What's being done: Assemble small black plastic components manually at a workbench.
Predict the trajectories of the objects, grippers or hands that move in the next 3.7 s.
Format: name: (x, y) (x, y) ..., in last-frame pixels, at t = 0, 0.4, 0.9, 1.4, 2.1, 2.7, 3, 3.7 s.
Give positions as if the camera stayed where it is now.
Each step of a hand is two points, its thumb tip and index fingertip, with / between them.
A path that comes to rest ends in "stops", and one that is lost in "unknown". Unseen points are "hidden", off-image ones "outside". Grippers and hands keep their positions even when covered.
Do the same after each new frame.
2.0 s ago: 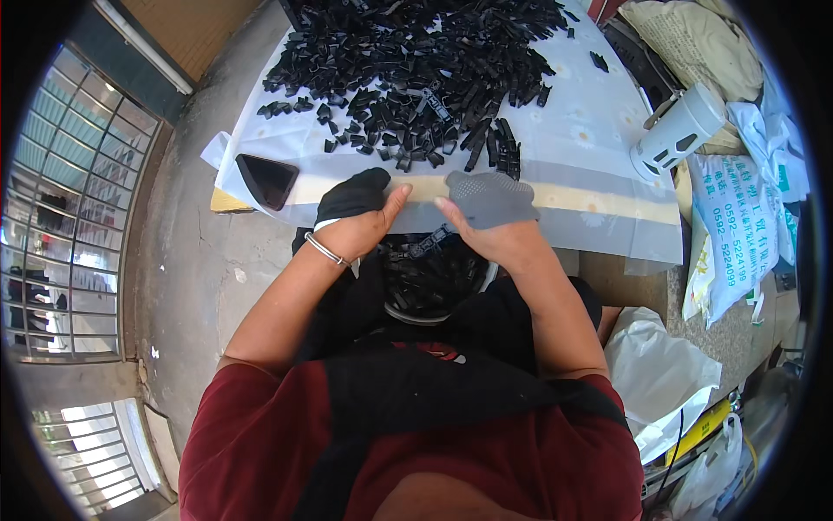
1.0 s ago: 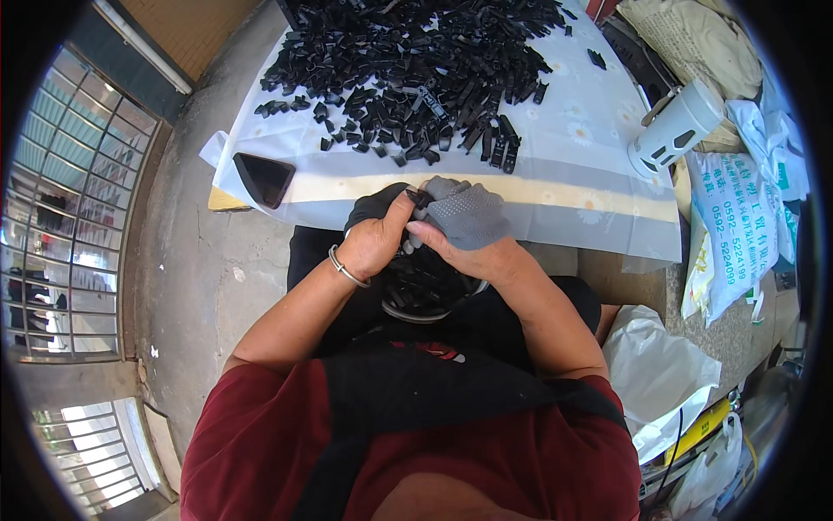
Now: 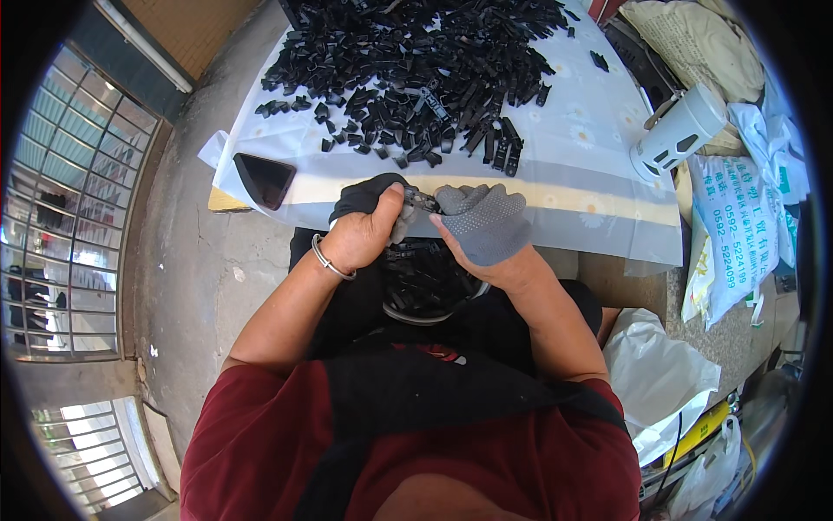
long black plastic piece: (513, 159) (513, 159) (514, 161) (499, 183) (426, 209) (434, 214) hidden hidden
small black plastic clip: (401, 162) (401, 162) (402, 160) (395, 167) (410, 205) (420, 209) hidden hidden
small black plastic clip: hidden hidden hidden (419, 158) (419, 158) (419, 158) (419, 158) (410, 175)
left hand: (399, 183)/(405, 202) (410, 188)/(407, 207) (396, 167)/(383, 158) (391, 165)/(391, 150) (413, 206)/(425, 199) (412, 193)/(415, 218) (414, 214)/(403, 222) (406, 175)/(406, 158)
right hand: (439, 220)/(445, 198) (422, 228)/(430, 213) (513, 165)/(523, 163) (523, 178)/(511, 167) (423, 225)/(429, 198) (443, 229)/(450, 209) (416, 241)/(421, 223) (478, 172)/(489, 164)

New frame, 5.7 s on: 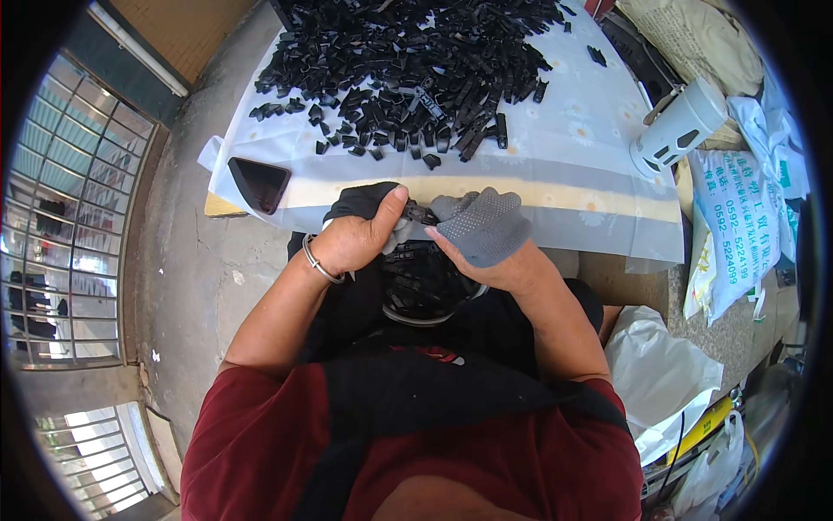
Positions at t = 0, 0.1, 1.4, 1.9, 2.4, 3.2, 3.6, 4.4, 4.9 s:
long black plastic piece: (501, 130) (501, 130) (501, 130) (507, 119) (449, 185) (418, 213) (430, 215) hidden hidden
small black plastic clip: (431, 162) (431, 162) (431, 162) (435, 161) (429, 196) (413, 205) (404, 210) hidden hidden
small black plastic clip: hidden hidden hidden hidden (416, 152) (416, 152) (416, 152) (416, 152) (422, 174)
left hand: (403, 190)/(404, 206) (408, 193)/(406, 207) (404, 213)/(403, 223) (429, 165)/(421, 154) (423, 194)/(413, 186) (404, 209)/(404, 219) (390, 188)/(410, 208) (412, 213)/(409, 224) (422, 154)/(416, 138)
right hand: (433, 234)/(442, 214) (425, 237)/(431, 219) (407, 244)/(407, 219) (513, 143)/(507, 127) (460, 191)/(462, 168) (420, 229)/(424, 199) (438, 228)/(442, 206) (410, 242)/(416, 220) (452, 174)/(465, 165)

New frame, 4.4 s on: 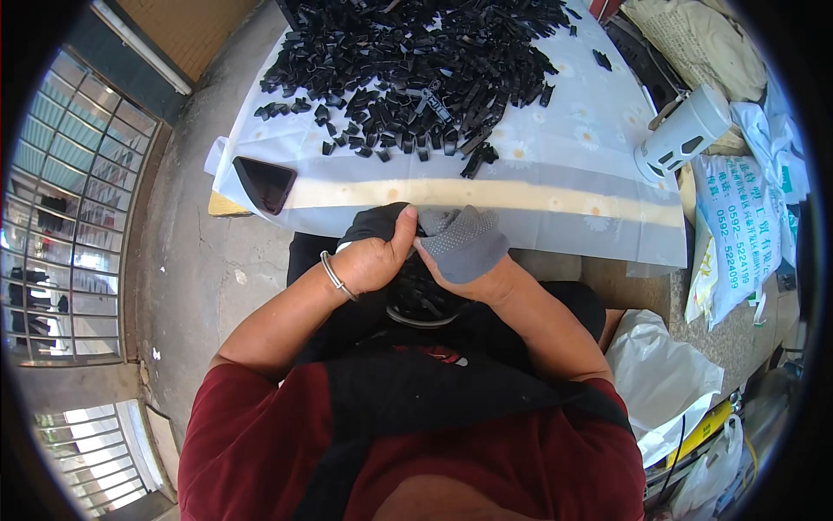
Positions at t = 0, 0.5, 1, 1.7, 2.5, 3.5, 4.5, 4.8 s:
long black plastic piece: (472, 164) (459, 173) (445, 182) (433, 205) (434, 216) hidden hidden hidden
small black plastic clip: (423, 154) (428, 175) (432, 197) (421, 201) (419, 209) hidden hidden hidden
long black plastic piece: hidden hidden (467, 143) (467, 143) (467, 143) (467, 143) (466, 156) (437, 178)
left hand: (417, 214)/(414, 225) (427, 155)/(421, 139) (421, 192)/(419, 175) (419, 206)/(425, 200) (408, 193)/(410, 212) (412, 207)/(412, 221) (395, 174)/(387, 161) (413, 198)/(406, 190)
right hand: (415, 243)/(421, 221) (457, 175)/(469, 166) (456, 200)/(456, 181) (427, 225)/(434, 197) (436, 231)/(444, 206) (416, 239)/(416, 216) (473, 172)/(490, 169) (441, 192)/(452, 180)

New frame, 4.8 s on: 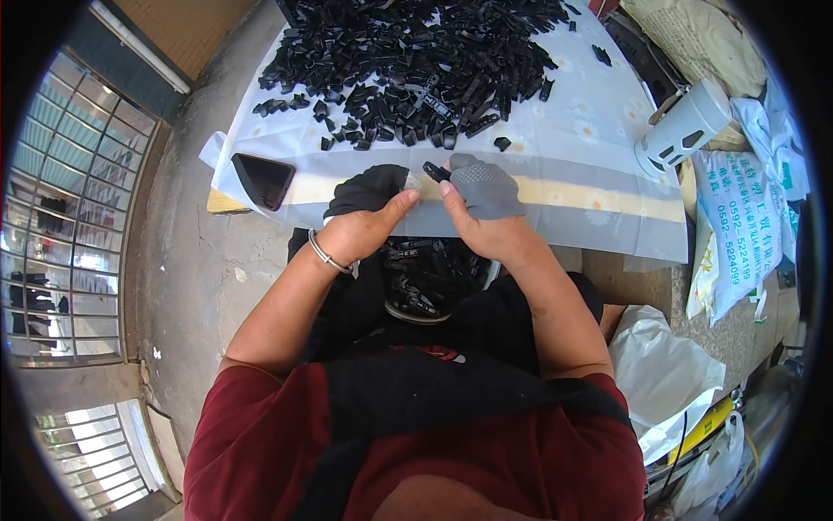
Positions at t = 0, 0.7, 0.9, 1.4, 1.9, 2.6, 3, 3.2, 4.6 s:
long black plastic piece: (437, 173) (426, 205) (423, 200) (426, 209) hidden hidden hidden hidden hidden
left hand: (413, 193)/(406, 186) (414, 190)/(421, 203) (395, 180)/(413, 193) (396, 180)/(407, 195) (418, 202)/(419, 212) (414, 180)/(401, 151) (440, 167)/(435, 149) (423, 173)/(419, 160) (412, 192)/(419, 186)
right hand: (441, 187)/(452, 176) (420, 219)/(435, 201) (424, 220)/(432, 196) (432, 223)/(438, 200) (420, 234)/(422, 214) (464, 154)/(467, 142) (465, 142)/(475, 138) (473, 154)/(485, 149) (426, 208)/(430, 179)

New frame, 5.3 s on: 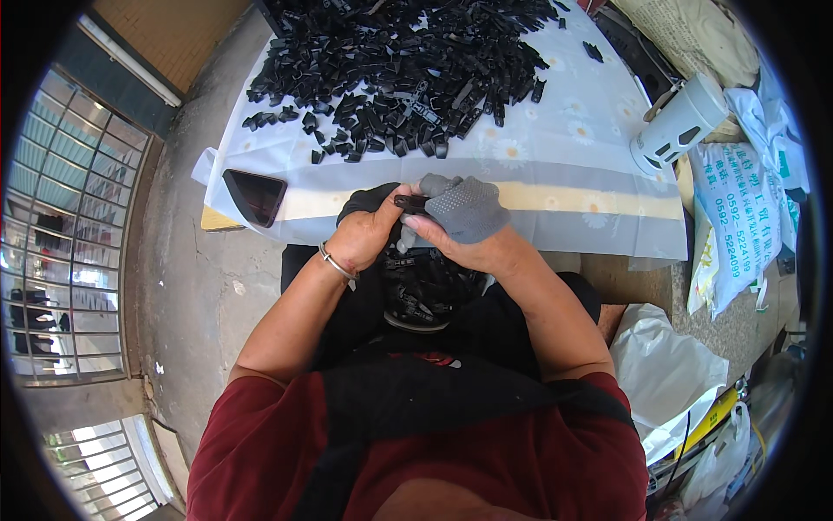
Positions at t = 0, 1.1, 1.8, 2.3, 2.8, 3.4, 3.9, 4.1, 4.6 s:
left hand: (398, 191)/(410, 195) (395, 190)/(403, 199) (386, 185)/(400, 198) (397, 188)/(404, 199) (392, 225)/(379, 231) (432, 96)/(444, 76) (445, 133)/(452, 111) (419, 169)/(418, 142) (396, 180)/(387, 157)
right hand: (414, 218)/(420, 194) (422, 216)/(431, 196) (428, 218)/(436, 200) (431, 226)/(435, 207) (425, 221)/(428, 203) (498, 122)/(491, 99) (522, 151)/(524, 134) (517, 156)/(513, 135) (468, 182)/(464, 166)

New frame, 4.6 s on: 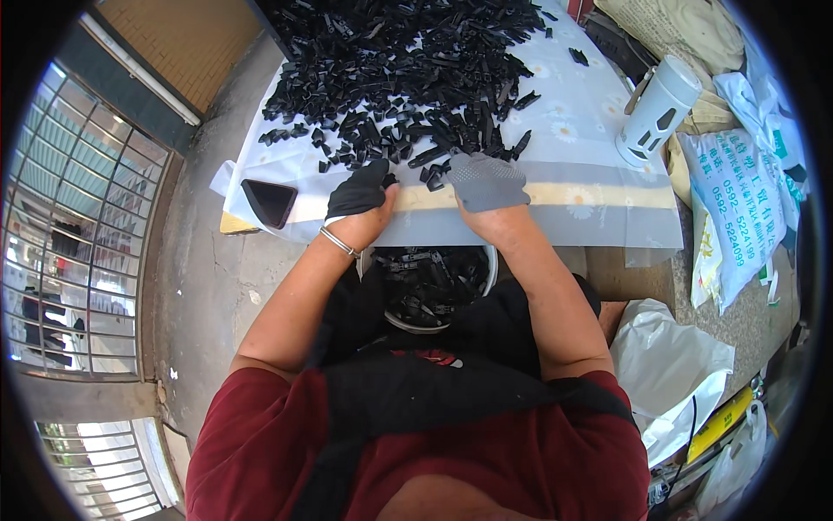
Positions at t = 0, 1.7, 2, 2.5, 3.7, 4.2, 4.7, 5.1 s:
small black plastic clip: (389, 180) (410, 196) (413, 200) (413, 202) hidden hidden hidden hidden
left hand: (395, 188)/(386, 168) (396, 180)/(413, 206) (396, 182)/(413, 206) (400, 184)/(408, 210) (401, 193)/(404, 173) (420, 238)/(417, 221) (395, 190)/(408, 219) (391, 194)/(401, 219)
right hand: (458, 186)/(454, 171) (433, 214)/(436, 193) (433, 222)/(441, 205) (434, 222)/(442, 207) (462, 184)/(467, 163) (417, 233)/(424, 212) (429, 224)/(439, 203) (431, 227)/(440, 210)

